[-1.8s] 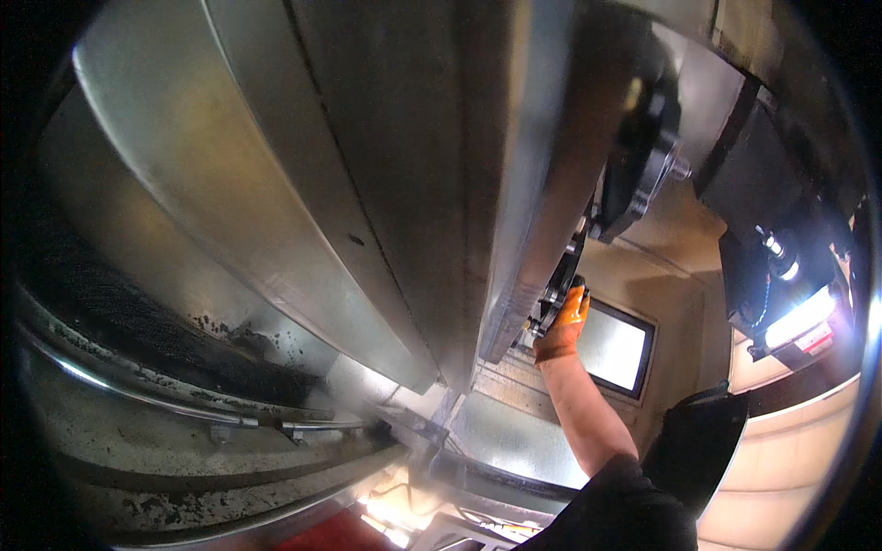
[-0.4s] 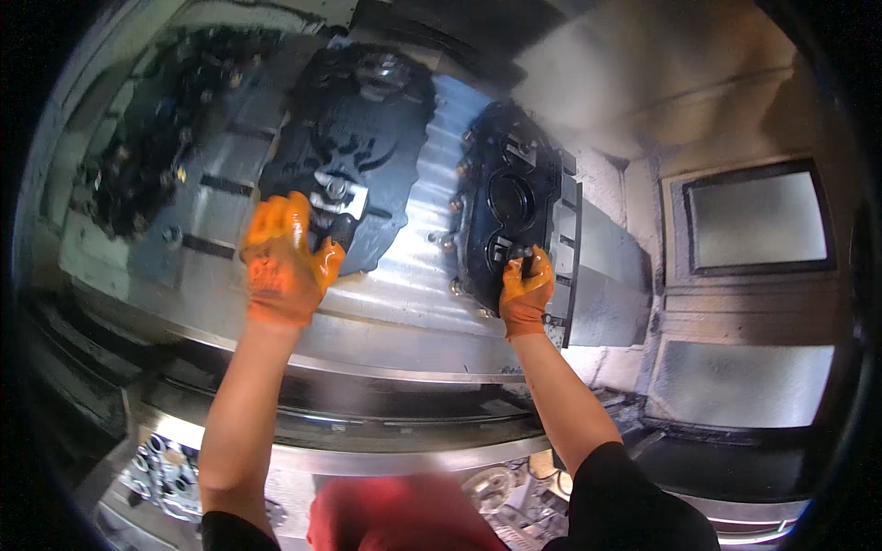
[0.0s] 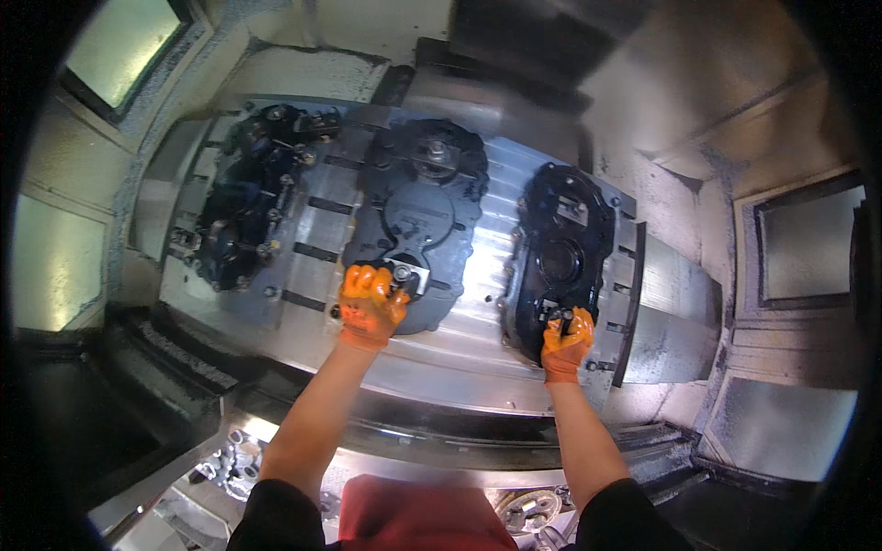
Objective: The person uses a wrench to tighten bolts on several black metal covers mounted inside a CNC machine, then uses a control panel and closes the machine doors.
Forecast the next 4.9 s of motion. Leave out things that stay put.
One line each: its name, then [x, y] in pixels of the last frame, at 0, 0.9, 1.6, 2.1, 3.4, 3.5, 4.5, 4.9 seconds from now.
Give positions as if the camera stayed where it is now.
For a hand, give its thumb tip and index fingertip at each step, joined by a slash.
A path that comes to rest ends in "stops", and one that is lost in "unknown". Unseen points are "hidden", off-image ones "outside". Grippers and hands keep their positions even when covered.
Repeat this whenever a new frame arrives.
dark sliding machine door with steel bar handle: [744, 517] [744, 517] [744, 517] [744, 517] [744, 517] [744, 517] [762, 530] [764, 523]
left hand: [405, 289]/[391, 276] [174, 234]/[170, 228] [376, 449]/[374, 436] [372, 454]/[372, 447] [381, 529]/[376, 526] [393, 520]/[391, 512] unknown
right hand: [552, 320]/[571, 310] [551, 326]/[568, 315] [535, 348]/[562, 337] [542, 514]/[539, 507] outside [653, 549]/outside [713, 544]/[718, 538] [713, 542]/[717, 535]

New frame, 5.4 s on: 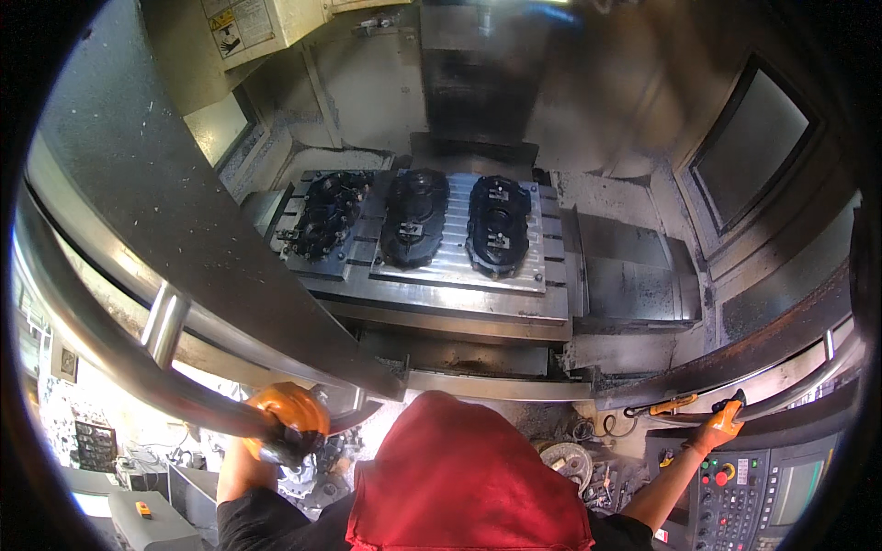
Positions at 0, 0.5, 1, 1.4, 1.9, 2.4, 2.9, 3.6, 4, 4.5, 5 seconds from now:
dark sliding machine door with steel bar handle: [165, 262] [250, 303] [284, 338] [299, 384] [341, 380] [360, 342] [364, 355] [364, 361] [406, 361] [429, 357] [354, 319]
dark sliding machine door with steel bar handle: [765, 351] [743, 371] [732, 376] [726, 393] [724, 399] [724, 399] [724, 399] [724, 399] [724, 399] [724, 399] [756, 345]
left hand: [260, 417]/[290, 446] [352, 442]/[373, 467] [358, 460]/[379, 475] [341, 469]/[362, 479] [327, 481]/[343, 487] [329, 440]/[338, 447] [334, 440]/[339, 444] [338, 450]/[335, 447] [358, 459]/[351, 447] [412, 433]/[386, 396] [395, 424]/[370, 401]
right hand: [737, 400]/[739, 390] [736, 404]/[739, 394] [732, 407]/[736, 398] [723, 428]/[731, 417] [556, 432]/[555, 430] [493, 248]/[504, 236] [510, 251]/[524, 241] [507, 264]/[525, 256] [527, 413]/[538, 408] [682, 430]/[704, 428] [710, 408]/[710, 402]

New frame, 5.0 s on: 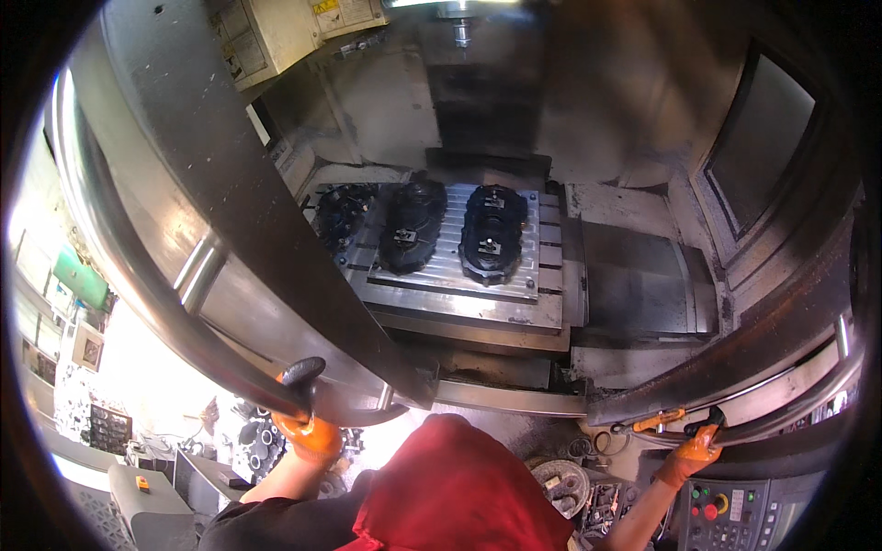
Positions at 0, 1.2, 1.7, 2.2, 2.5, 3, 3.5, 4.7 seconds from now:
dark sliding machine door with steel bar handle: [207, 234] [224, 246] [224, 251] [219, 259] [217, 256] [204, 248] [210, 243] [221, 235]
dark sliding machine door with steel bar handle: [765, 351] [784, 359] [783, 352] [777, 354] [774, 355] [762, 362] [765, 358] [778, 345]

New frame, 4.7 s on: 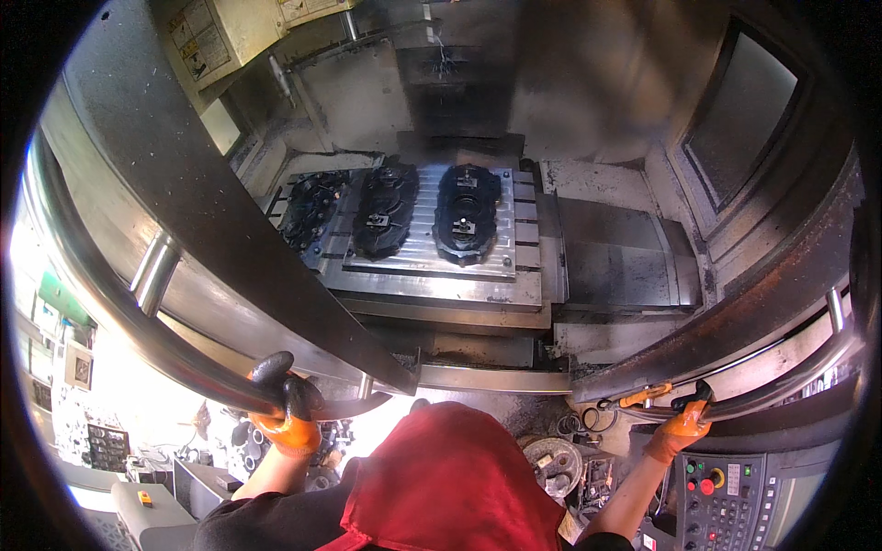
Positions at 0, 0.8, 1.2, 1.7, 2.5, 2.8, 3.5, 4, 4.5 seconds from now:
dark sliding machine door with steel bar handle: [186, 234] [196, 232] [195, 227] [187, 216] [127, 275] [112, 297] [107, 334] [122, 339] [122, 313]
dark sliding machine door with steel bar handle: [765, 317] [770, 312] [768, 308] [769, 294] [755, 330] [707, 349] [493, 354] [352, 340] [489, 370]
left hand: [292, 384]/[281, 359] [290, 381]/[279, 357] [291, 382]/[281, 358] [296, 382]/[279, 352] [223, 407]/[213, 379] [195, 409]/[185, 387] [179, 414]/[171, 396] [205, 437]/[196, 421] [214, 437]/[210, 434]
right hand: [700, 395]/[701, 385] [701, 393]/[696, 389] [703, 392]/[694, 394] [695, 394]/[690, 389] [623, 455]/[627, 442] [536, 482]/[546, 470] [357, 487]/[354, 481] [300, 475]/[296, 472] [345, 478]/[342, 475]

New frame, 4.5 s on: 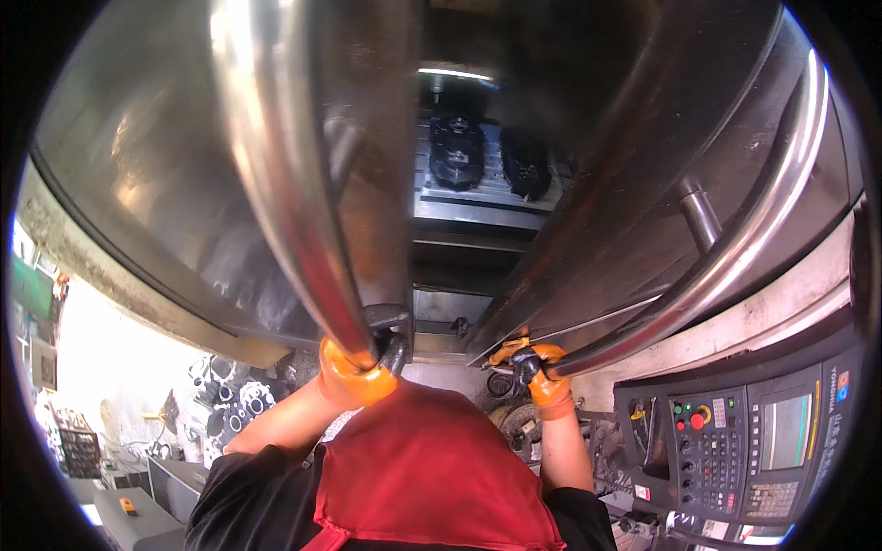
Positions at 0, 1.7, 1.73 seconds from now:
dark sliding machine door with steel bar handle: [234, 179] [226, 248] [224, 248]
dark sliding machine door with steel bar handle: [675, 207] [656, 213] [655, 215]
left hand: [390, 348]/[395, 340] [395, 349]/[397, 320] [394, 349]/[395, 322]
right hand: [523, 364]/[520, 362] [472, 363]/[471, 360] [472, 363]/[472, 360]

